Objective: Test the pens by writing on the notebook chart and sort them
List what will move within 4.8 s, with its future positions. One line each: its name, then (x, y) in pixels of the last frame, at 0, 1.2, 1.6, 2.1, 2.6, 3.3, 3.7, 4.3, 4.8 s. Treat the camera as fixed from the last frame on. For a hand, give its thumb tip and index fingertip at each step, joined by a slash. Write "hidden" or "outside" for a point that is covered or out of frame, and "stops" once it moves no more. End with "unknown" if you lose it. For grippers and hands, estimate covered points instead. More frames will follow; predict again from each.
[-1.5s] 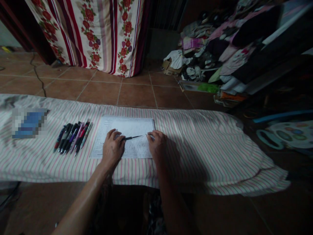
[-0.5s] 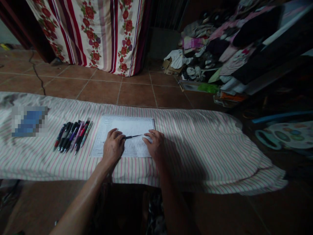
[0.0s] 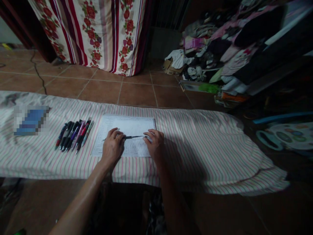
clear pen barrel with black clip: (119, 138) (115, 138) (113, 138) (111, 138) (112, 138) (118, 139) stops
black pen grip sleeve: (129, 137) (124, 139) (123, 139) (121, 138) (121, 138) (128, 140) (130, 141) (131, 141) (131, 139)
left hand: (123, 138)/(126, 137) (119, 139)/(122, 138) (116, 140)/(119, 137) (115, 139)/(117, 137) (116, 139)/(118, 137) (123, 141)/(125, 138) (124, 142)/(127, 139) (126, 143)/(128, 139) (123, 143)/(124, 140)
right hand: (144, 137)/(144, 134) (143, 138)/(142, 139) (145, 138)/(143, 138) (146, 138)/(145, 138) (144, 138)/(143, 138) (138, 140)/(137, 140) (134, 142)/(133, 141) (135, 140)/(134, 141) (136, 140)/(135, 138)

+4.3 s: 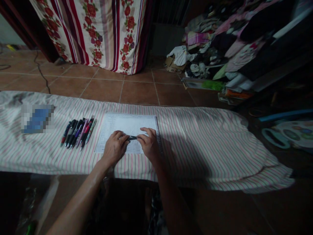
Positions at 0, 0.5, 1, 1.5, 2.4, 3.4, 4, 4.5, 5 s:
clear pen barrel with black clip: (122, 138) (122, 138) (123, 140) (125, 142) (126, 143) (128, 142) (126, 141) (127, 141) (129, 142)
black pen grip sleeve: (133, 138) (134, 136) (133, 137) (134, 139) (139, 138) (143, 136) (148, 127) stops
left hand: (129, 141)/(131, 137) (126, 140)/(127, 137) (127, 143)/(129, 137) (130, 143)/(131, 138) (131, 144)/(132, 142) (130, 143)/(130, 142) (127, 142)/(127, 142) (128, 143)/(128, 143) (130, 144)/(131, 143)
right hand: (138, 138)/(136, 139) (139, 137)/(137, 136) (137, 135)/(137, 136) (138, 136)/(139, 136) (138, 139)/(138, 135) (145, 135)/(145, 132) (149, 129)/(148, 127) (148, 129)/(147, 126) (141, 139)/(140, 134)

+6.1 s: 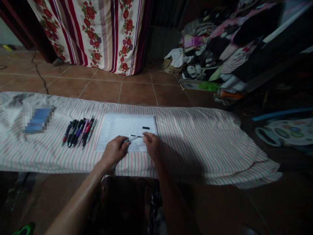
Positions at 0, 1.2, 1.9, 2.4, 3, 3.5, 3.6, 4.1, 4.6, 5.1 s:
clear pen barrel with black clip: (127, 141) (121, 137) (122, 137) (123, 138) (126, 139) stops
thin ink refill: (137, 136) (136, 136) (139, 133) (146, 131) (153, 132) stops
left hand: (128, 142)/(128, 140) (118, 141)/(120, 136) (119, 141)/(121, 136) (120, 141)/(121, 136) (123, 143)/(126, 138) stops
right hand: (144, 137)/(142, 134) (142, 138)/(140, 135) (145, 136)/(143, 136) (153, 132)/(151, 130) (159, 129)/(155, 129) stops

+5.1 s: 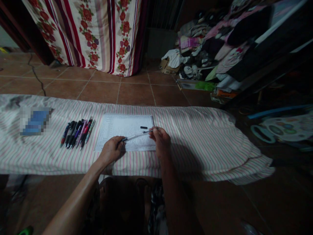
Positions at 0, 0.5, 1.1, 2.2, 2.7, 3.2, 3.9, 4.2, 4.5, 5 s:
thin ink refill: (149, 132) (146, 133) (136, 136) hidden hidden hidden hidden hidden hidden hidden
right hand: (154, 128)/(152, 129) (152, 129)/(150, 129) (142, 132)/(141, 129) (148, 127)/(146, 125) (146, 127)/(144, 127) (146, 126)/(144, 124) (147, 131)/(146, 127) (147, 131)/(146, 127) (147, 130)/(148, 126) (143, 132)/(142, 127)

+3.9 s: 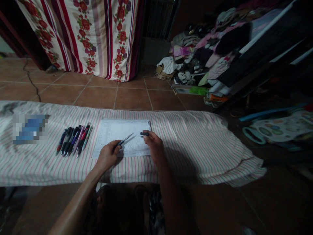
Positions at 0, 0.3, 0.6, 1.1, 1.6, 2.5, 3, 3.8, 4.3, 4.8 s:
black pen grip sleeve: (145, 134) (145, 135) (145, 134) (141, 137) (139, 137) (134, 142) (132, 142) stops
left hand: (119, 146)/(121, 141) (121, 148)/(123, 143) (123, 149)/(125, 144) (124, 149)/(127, 145) (123, 149)/(127, 145) (123, 150)/(128, 147) (124, 149)/(129, 147) (125, 148)/(128, 146) (128, 149)/(130, 150) (125, 148)/(129, 147)
right hand: (144, 136)/(143, 132) (145, 136)/(144, 132) (145, 135)/(145, 131) (141, 137)/(140, 132) (140, 138)/(139, 134) (133, 144)/(134, 140) (131, 143)/(133, 143) (129, 141)/(131, 143) (132, 142)/(129, 137) (129, 140)/(132, 144)

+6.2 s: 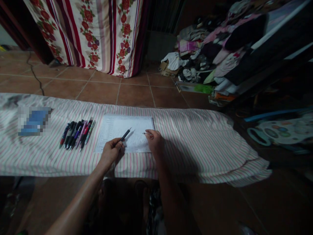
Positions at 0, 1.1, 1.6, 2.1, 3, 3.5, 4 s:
clear pen barrel with black clip: (121, 140) (122, 140) (125, 141) (128, 143) stops
black pen grip sleeve: (126, 134) (128, 134) (131, 135) (135, 138) stops
left hand: (125, 142)/(125, 141) (127, 143)/(126, 141) (129, 144)/(129, 143) (130, 146)/(131, 144) stops

